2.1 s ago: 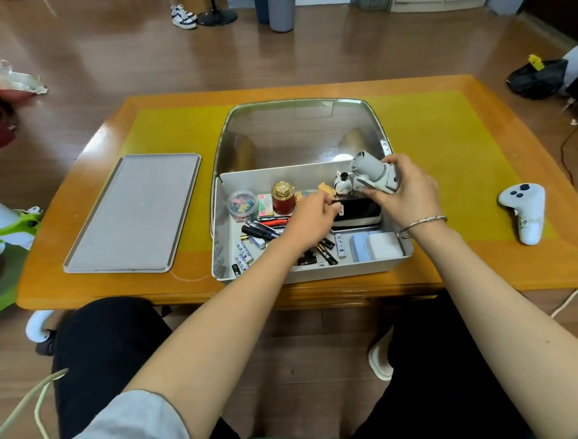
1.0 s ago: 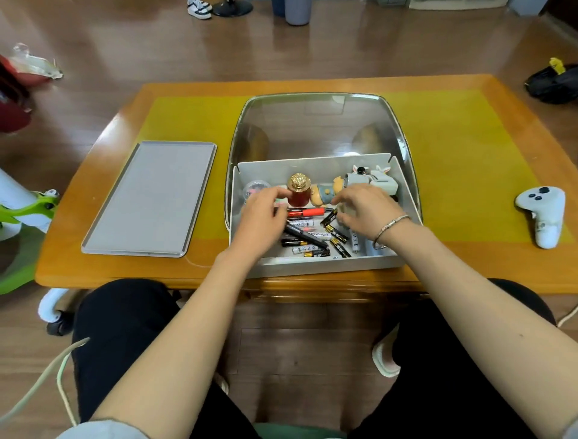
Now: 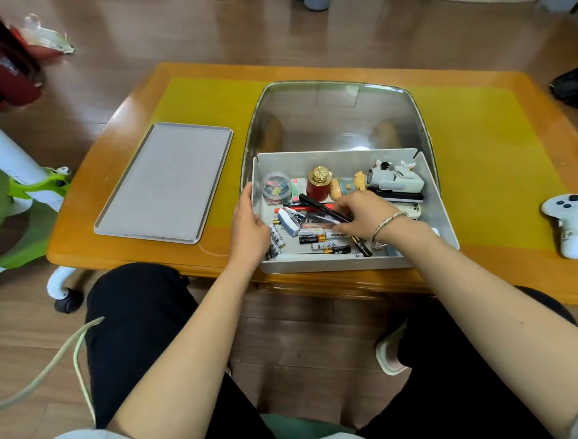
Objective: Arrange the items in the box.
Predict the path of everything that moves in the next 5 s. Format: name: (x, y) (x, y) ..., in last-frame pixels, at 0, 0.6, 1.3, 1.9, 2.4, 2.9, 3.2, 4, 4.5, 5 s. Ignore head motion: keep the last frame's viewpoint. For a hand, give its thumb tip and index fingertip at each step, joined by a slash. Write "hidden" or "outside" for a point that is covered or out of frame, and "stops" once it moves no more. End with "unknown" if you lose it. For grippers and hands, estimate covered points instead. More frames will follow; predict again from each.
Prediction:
white remote control: hidden hidden (378, 216) (414, 211) (392, 215) (392, 215) (392, 215) (345, 239) (377, 155) (379, 155)
black markers: (325, 209) (330, 221) (330, 221) (330, 221) (315, 197) (426, 182) (424, 178) (420, 196) stops
right hand: (330, 228)/(337, 219) (319, 255)/(314, 251) (398, 218)/(391, 212) (355, 208)/(352, 204) (322, 210)/(327, 204) (418, 186)/(438, 175) (404, 187)/(431, 166) (356, 249)/(346, 226) (392, 168)/(391, 142) (388, 168)/(389, 153)

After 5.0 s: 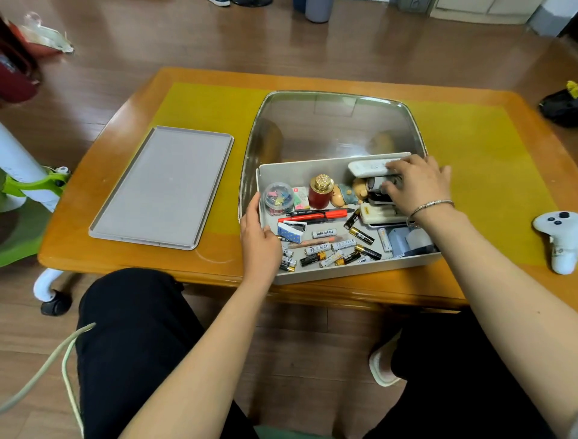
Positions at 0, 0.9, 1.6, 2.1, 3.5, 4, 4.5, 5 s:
red marker and dark pen bunch: (318, 215) (308, 219) (401, 167) (428, 188) (412, 189) stops
bunch of black and beige pens: hidden hidden hidden hidden (343, 261) (359, 233) (343, 256) (312, 228)
right hand: (387, 181)/(389, 166) (334, 222)/(324, 211) (394, 187)/(400, 189) (418, 204)/(447, 185) (366, 263)/(358, 260) (375, 256)/(380, 244) (362, 261)/(363, 256) (325, 240)/(324, 232)

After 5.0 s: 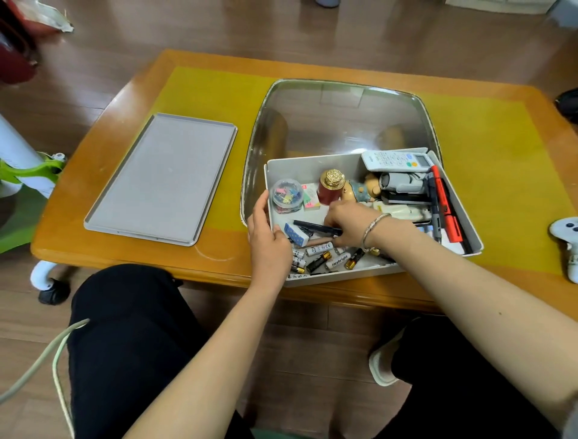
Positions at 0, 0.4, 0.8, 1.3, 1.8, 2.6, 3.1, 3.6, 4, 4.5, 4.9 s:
bunch of black and beige pens: (318, 228) (322, 223) (330, 152) (318, 161) (319, 167) (317, 174) stops
small blue staple box: (297, 234) (297, 234) (297, 234) (297, 234) (297, 234) (317, 211) (442, 157) (422, 149) (427, 159) stops
clear pen with black cap: (320, 230) (320, 230) (320, 230) (320, 230) (320, 230) (320, 230) (320, 230) (320, 230) (310, 234) (305, 218) (298, 221)
left hand: (278, 228)/(268, 189) (276, 229)/(268, 188) (276, 230)/(268, 190) (275, 231)/(267, 191) (275, 231)/(267, 191) (274, 228)/(267, 189) (277, 228)/(269, 189) (278, 226)/(269, 189) (276, 228)/(268, 189) (277, 225)/(269, 188) (273, 209)/(269, 190)
right hand: (331, 239)/(329, 232) (334, 238)/(337, 233) (338, 168)/(343, 160) (329, 166)/(331, 155) (330, 160)/(333, 144) (319, 212)/(319, 204) (440, 164)/(449, 155) (400, 176)/(405, 160) (314, 232)/(313, 224) (318, 225)/(319, 223) (307, 225)/(304, 218)

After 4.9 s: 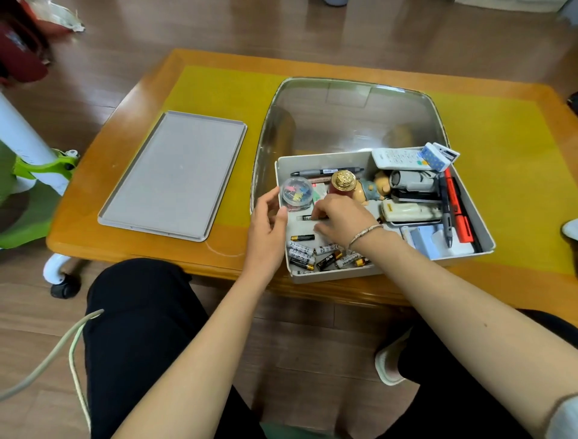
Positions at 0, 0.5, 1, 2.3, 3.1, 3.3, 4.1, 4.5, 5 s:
clear pen with black cap: (310, 217) (362, 183) (444, 188) (445, 210) stops
black and gold battery: hidden hidden hidden hidden (329, 271) (327, 270) (316, 268) (314, 241) (296, 244)
right hand: (316, 223)/(314, 215) (359, 190)/(361, 182) (452, 198)/(466, 182) (319, 245)/(322, 219) (296, 257)/(295, 247) (296, 264)/(288, 252) (323, 267)/(324, 259) (320, 254)/(328, 240) (297, 218)/(299, 222)

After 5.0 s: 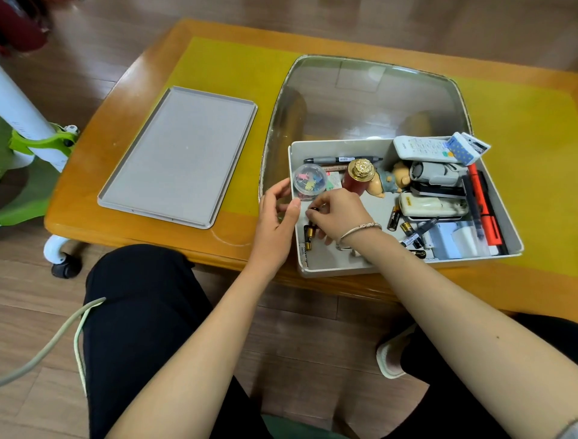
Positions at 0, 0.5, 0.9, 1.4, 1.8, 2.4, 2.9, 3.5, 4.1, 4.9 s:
black and gold battery: hidden hidden hidden hidden (335, 224) (327, 214) (328, 226) stops
white battery: hidden hidden hidden hidden (326, 228) (318, 213) (315, 232) (311, 255) stops
left hand: (297, 198)/(290, 179) (297, 198)/(290, 179) (296, 198)/(290, 180) (297, 197)/(291, 180) (300, 203)/(297, 180) (336, 262)/(308, 201) (334, 261)/(309, 203) (332, 258)/(307, 208) stops
right hand: (309, 208)/(311, 213) (299, 216)/(303, 207) (307, 223)/(302, 214) (309, 246)/(303, 223) (327, 228)/(330, 224) (316, 216)/(320, 211) (325, 232)/(327, 224) (315, 253)/(305, 238) (325, 243)/(324, 232) (359, 218)/(365, 211)

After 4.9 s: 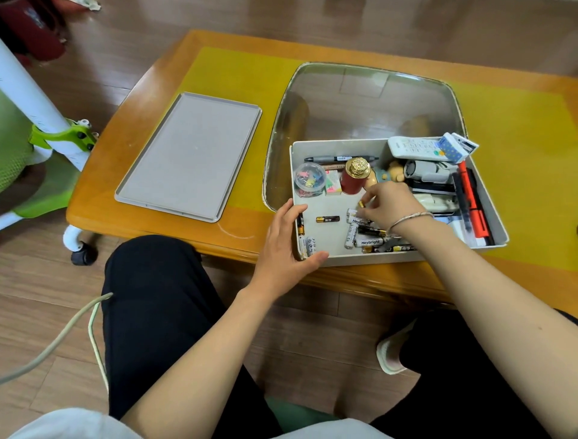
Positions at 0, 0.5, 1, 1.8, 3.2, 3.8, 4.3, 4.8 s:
white battery: (351, 235) (351, 236) (319, 244) stops
white battery: hidden hidden hidden (356, 218) (325, 244) stops
right hand: (356, 213)/(362, 207) (342, 235)/(362, 227) (323, 251)/(326, 234) (348, 212)/(347, 205) (327, 244)/(329, 238) (343, 241)/(332, 229) (366, 251)/(366, 244) (359, 242)/(367, 239)

